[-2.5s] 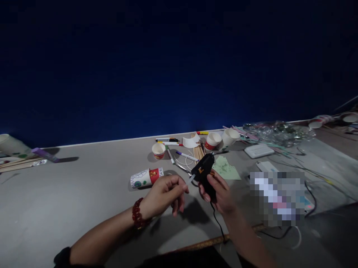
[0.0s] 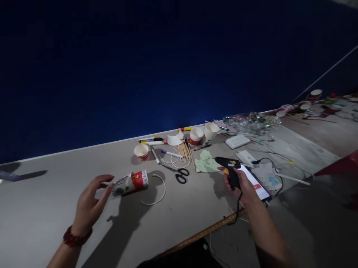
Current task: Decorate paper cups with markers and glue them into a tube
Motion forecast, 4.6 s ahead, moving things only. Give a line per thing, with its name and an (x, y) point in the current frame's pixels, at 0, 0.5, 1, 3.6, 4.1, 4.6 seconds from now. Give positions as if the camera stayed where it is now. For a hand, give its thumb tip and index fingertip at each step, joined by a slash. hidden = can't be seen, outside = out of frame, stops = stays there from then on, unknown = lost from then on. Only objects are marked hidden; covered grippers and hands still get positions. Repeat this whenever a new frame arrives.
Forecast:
black hot glue gun: (230, 167) (228, 166) (229, 163) (224, 170) (225, 173) (233, 164)
red patterned paper cup: (142, 153) (142, 153) (142, 150) (177, 158) (203, 195) (189, 188)
left hand: (112, 185)/(113, 179) (124, 184)/(125, 173) (146, 155)/(142, 144) (177, 164)/(174, 152) (200, 200)/(202, 188) unknown
right hand: (230, 168)/(218, 168) (229, 166)/(218, 166) (230, 165)/(217, 165) (223, 174)/(220, 178) (224, 180)/(223, 178) (233, 171)/(234, 176)

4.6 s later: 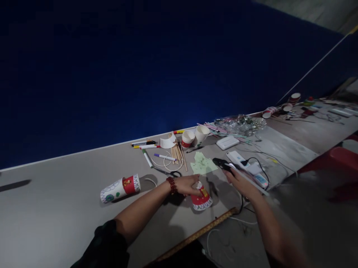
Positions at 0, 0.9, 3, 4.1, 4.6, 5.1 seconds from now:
black hot glue gun: (223, 165) (188, 173) (156, 191) (153, 195) stops
red patterned paper cup: (180, 190) (149, 178) (126, 181) (132, 184) stops
right hand: (223, 172)/(225, 176) (185, 182)/(178, 178) (148, 198)/(151, 197) (147, 200)/(151, 202) stops

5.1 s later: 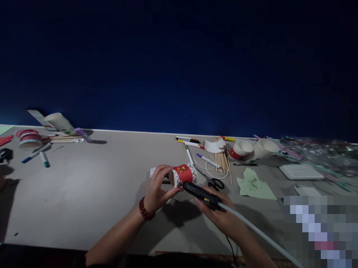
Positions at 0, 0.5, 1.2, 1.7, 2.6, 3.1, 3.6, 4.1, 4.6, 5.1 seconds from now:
black hot glue gun: (202, 195) (202, 195) (203, 194) (203, 194) (203, 196) (200, 197) (201, 196) (265, 192) (270, 202) (270, 201)
left hand: (181, 188)/(175, 169) (181, 188)/(175, 169) (181, 188)/(175, 169) (181, 188)/(175, 169) (180, 187)/(173, 169) (180, 187)/(171, 170) (180, 185)/(169, 169) (173, 182)/(167, 168) (176, 185)/(170, 170) unknown
right hand: (197, 197)/(197, 202) (197, 196)/(198, 202) (198, 196)/(198, 201) (198, 195)/(197, 200) (198, 196)/(198, 202) (203, 201)/(197, 197) (203, 201)/(198, 197) (251, 192)/(250, 194) (270, 210)/(273, 204) (274, 210)/(275, 201)

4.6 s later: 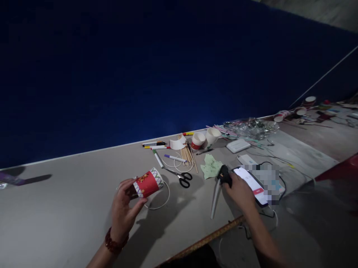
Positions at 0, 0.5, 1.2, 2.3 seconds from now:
red patterned paper cup: (148, 184) (153, 187) (160, 192) (173, 173)
right hand: (227, 182)/(228, 177) (229, 181)/(228, 174) (169, 189)/(167, 185) (178, 177)/(175, 176)

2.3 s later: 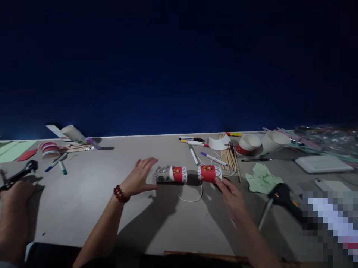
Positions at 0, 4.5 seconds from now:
red patterned paper cup: (210, 173) (196, 176)
decorated white and red paper cup tube: (171, 175) (179, 175)
left hand: (157, 185)/(158, 161) (192, 186)/(189, 167)
right hand: (215, 178)/(211, 177) (202, 182)/(203, 183)

